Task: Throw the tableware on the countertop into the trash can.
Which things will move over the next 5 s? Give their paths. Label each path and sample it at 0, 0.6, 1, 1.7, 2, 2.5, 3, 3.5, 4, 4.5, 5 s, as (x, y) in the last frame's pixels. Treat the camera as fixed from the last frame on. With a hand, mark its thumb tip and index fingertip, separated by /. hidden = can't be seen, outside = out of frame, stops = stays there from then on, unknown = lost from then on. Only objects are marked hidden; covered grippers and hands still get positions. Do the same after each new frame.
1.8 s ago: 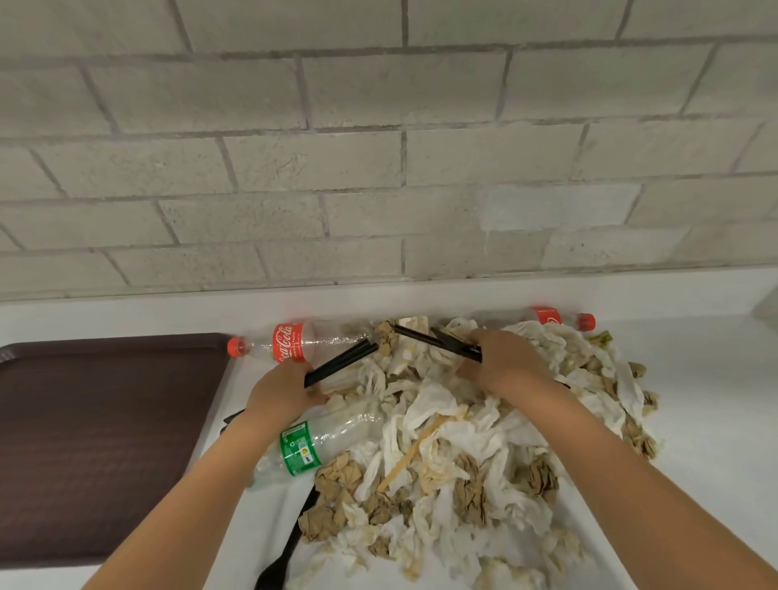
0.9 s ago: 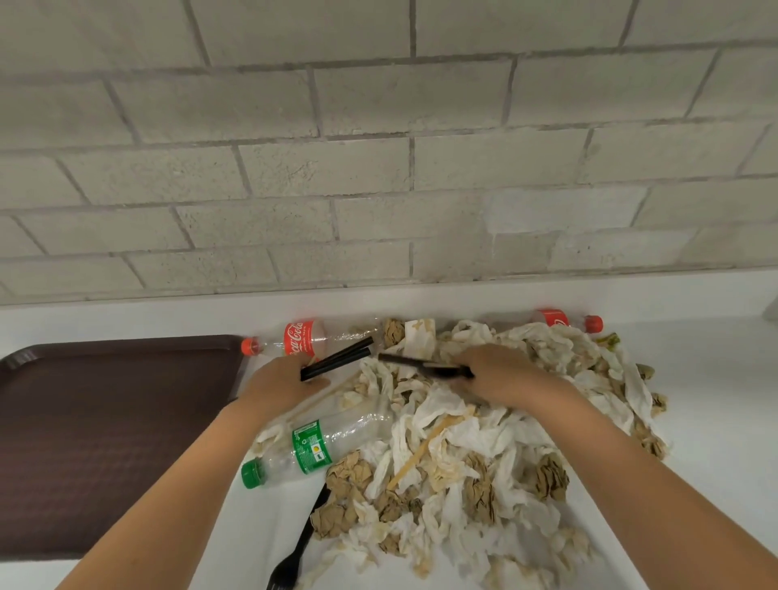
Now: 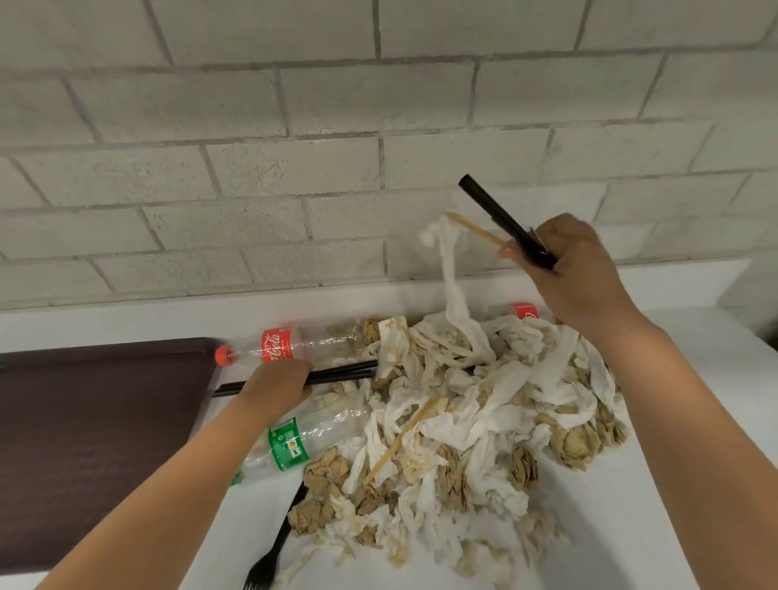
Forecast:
pair of black straws: (310, 378) (293, 367) (299, 342) (300, 369) (306, 371) (265, 363) (372, 453) (327, 427) (97, 460) (96, 478) (232, 427)
bunch of black straws and spoon: (535, 251) (475, 327) (463, 355) (494, 254) (464, 327) (446, 315) (435, 303) (474, 274) (293, 529) (306, 477) (615, 322)
black plastic fork: (278, 543) (278, 543) (278, 543) (278, 543) (278, 543) (278, 543) (278, 543) (278, 543) (258, 583) (261, 481) (590, 301)
wooden stir stick: (396, 443) (396, 443) (396, 443) (396, 443) (396, 443) (396, 443) (328, 446) (242, 450) (133, 456) (124, 460) (256, 406)
left hand: (310, 378)/(306, 377) (288, 373)/(291, 362) (310, 341)/(314, 349) (300, 366)/(299, 360) (310, 371)/(298, 372) (263, 358)/(268, 350) (399, 451)/(386, 446) (352, 428)/(343, 449) (159, 434)/(179, 424) (145, 440)/(175, 454) (275, 399)/(290, 420)
right hand: (514, 251)/(506, 257) (467, 334)/(475, 339) (462, 366)/(469, 359) (465, 249)/(470, 260) (457, 350)/(457, 354) (424, 320)/(418, 316) (419, 308)/(419, 301) (441, 270)/(442, 284) (270, 565)/(261, 544) (274, 494)/(257, 480) (600, 274)/(594, 294)

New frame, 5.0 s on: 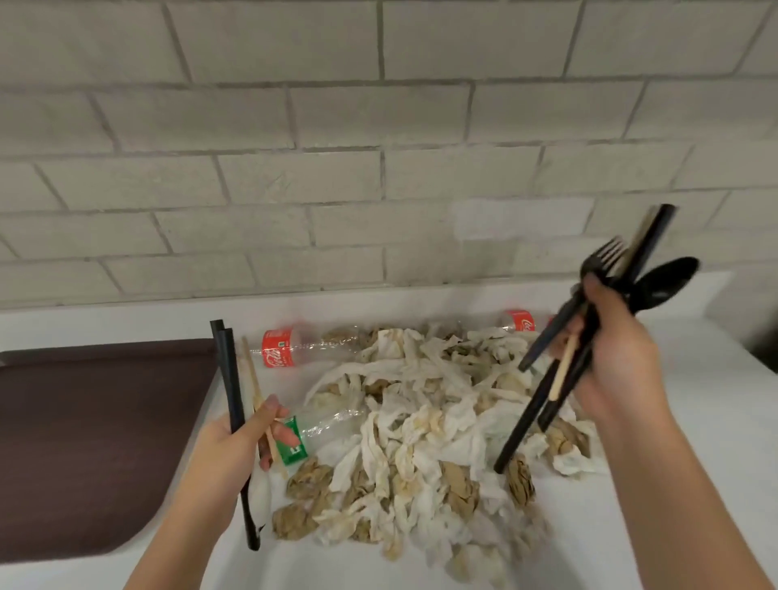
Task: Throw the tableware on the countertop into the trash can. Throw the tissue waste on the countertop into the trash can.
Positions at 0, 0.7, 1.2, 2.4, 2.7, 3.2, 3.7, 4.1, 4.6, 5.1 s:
pair of black straws: (236, 420) (505, 589) outside outside outside hidden hidden hidden hidden hidden
bunch of black straws and spoon: (596, 322) outside hidden outside outside hidden hidden hidden hidden hidden
black plastic fork: (574, 303) outside hidden hidden hidden hidden hidden hidden hidden hidden
wooden stir stick: (259, 399) (539, 583) outside hidden hidden hidden hidden hidden hidden hidden
left hand: (277, 394)/(291, 414) (564, 578)/outside outside outside outside outside (468, 497)/(430, 439) (428, 454)/(443, 437) (532, 538)/(474, 513) (569, 567)/(482, 466)
right hand: (583, 278)/(577, 296) outside unknown

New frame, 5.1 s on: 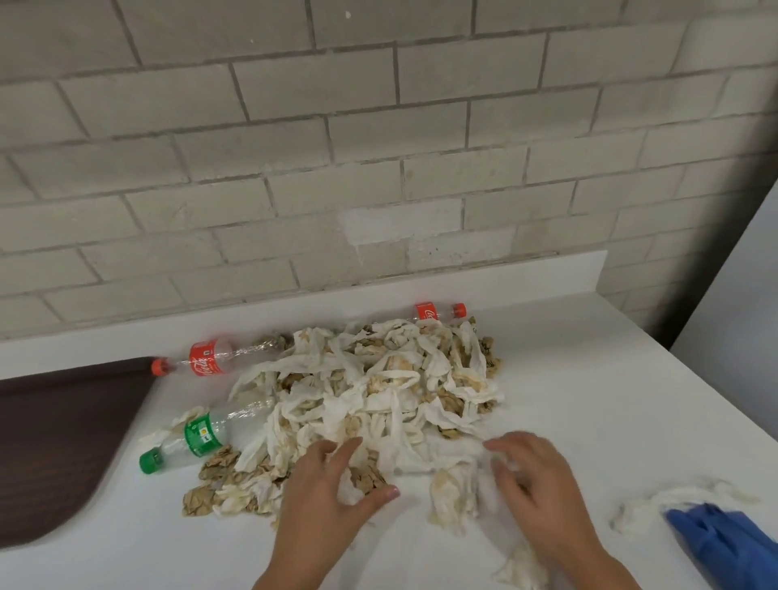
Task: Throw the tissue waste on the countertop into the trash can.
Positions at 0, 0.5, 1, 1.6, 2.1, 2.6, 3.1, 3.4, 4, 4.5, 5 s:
flattened fruit-print paper cup: hidden (457, 324) (453, 323) (465, 318) (419, 353) (425, 336) (431, 335) (513, 474) outside outside outside
crushed white paper cup: hidden hidden hidden hidden hidden (316, 354) (286, 314) (403, 425) outside outside outside
left hand: (393, 493)/(360, 433) (398, 429)/(362, 369) (390, 466)/(414, 432) (390, 405)/(391, 390) (364, 394)/(374, 368) (315, 377)/(311, 350) (281, 340)/(288, 356) (385, 458)/(413, 409) outside outside outside
right hand: (495, 463)/(481, 452) (445, 327)/(473, 330) (462, 338)/(461, 334) (476, 320)/(475, 315) (428, 357)/(429, 361) (439, 334)/(437, 331) (446, 328)/(444, 314) (529, 447)/(506, 425) outside outside outside

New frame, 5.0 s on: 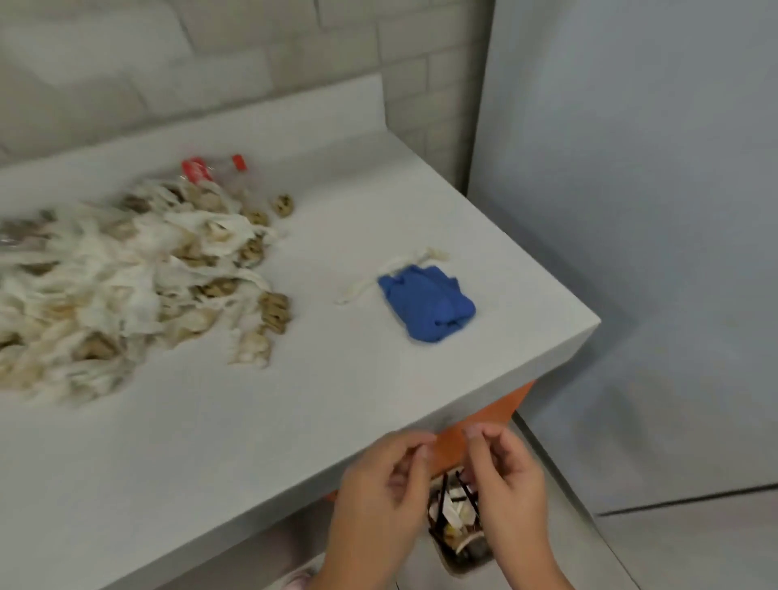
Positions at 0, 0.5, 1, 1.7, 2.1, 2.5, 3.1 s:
wad of white and brown tissues: hidden hidden hidden (61, 318) (61, 335) outside (95, 363)
clump of white and brown tissues: hidden hidden hidden (132, 309) (148, 313) (99, 276) (175, 247)
left hand: (433, 454)/(440, 437) (290, 352)/(295, 322) (65, 316)/(83, 294) (53, 313)/(43, 291) (60, 361)/(56, 333) outside (86, 392)/(81, 364)
right hand: (465, 430)/(460, 437) (359, 282)/(362, 256) (241, 263)/(220, 243) (136, 318)/(117, 301) (93, 358)/(136, 315) (67, 292)/(108, 285) (137, 246)/(191, 231)

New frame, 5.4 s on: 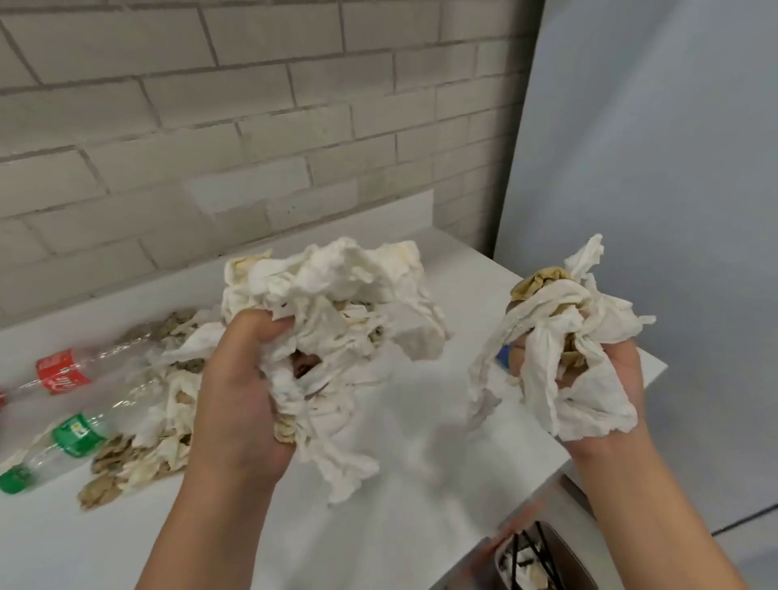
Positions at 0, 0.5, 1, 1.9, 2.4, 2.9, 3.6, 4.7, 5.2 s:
wad of white and brown tissues: (331, 341) (677, 513) (564, 566) (543, 588) stops
clump of white and brown tissues: hidden hidden (588, 545) (563, 582) stops
white tissue with brown paper wad: hidden hidden hidden hidden hidden hidden (248, 377) (291, 383) (340, 387)
bunch of white tissue strips: hidden hidden hidden hidden hidden (293, 391) (338, 367) (377, 294) (420, 280)
left hand: (285, 341)/(320, 300) (671, 477)/(657, 458) (571, 539)/(565, 538) (567, 522)/(565, 514) (504, 434)/(522, 429) (258, 413)/(240, 393) (277, 388)/(266, 379) (249, 380)/(269, 367) (355, 404)/(326, 392)

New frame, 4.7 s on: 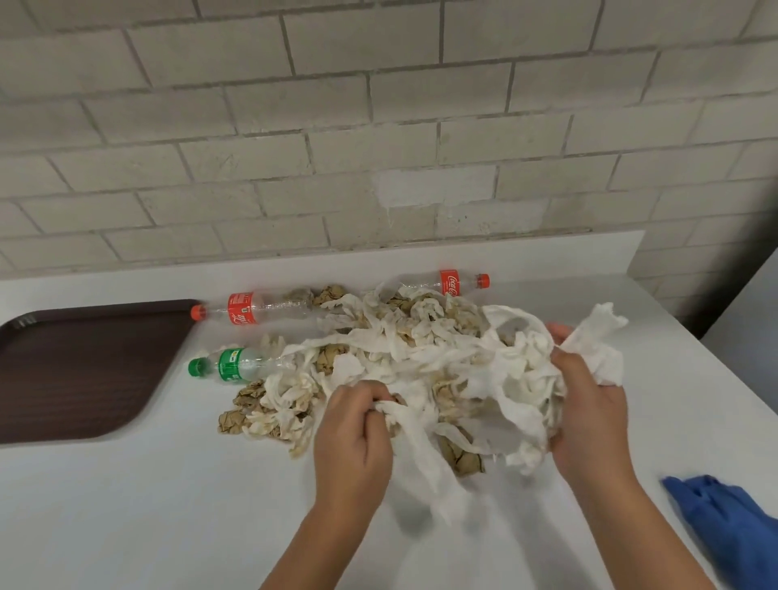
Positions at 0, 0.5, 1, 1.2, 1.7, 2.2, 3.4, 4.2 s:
white tissue with brown paper wad: (407, 432) (453, 434) (373, 448) (330, 447) (318, 490) (331, 457) outside outside
bunch of white tissue strips: (541, 371) (615, 386) (543, 467) (482, 507) (450, 506) (449, 500) hidden outside
left hand: (368, 409)/(392, 404) (463, 462)/(437, 432) (363, 467)/(351, 461) (333, 476)/(308, 456) (327, 515)/(315, 463) (329, 479)/(323, 428) outside outside
right hand: (543, 351)/(540, 326) (629, 355)/(651, 386) (522, 401)/(525, 427) (458, 459)/(471, 433) (441, 501)/(451, 477) (432, 535)/(441, 501) unknown

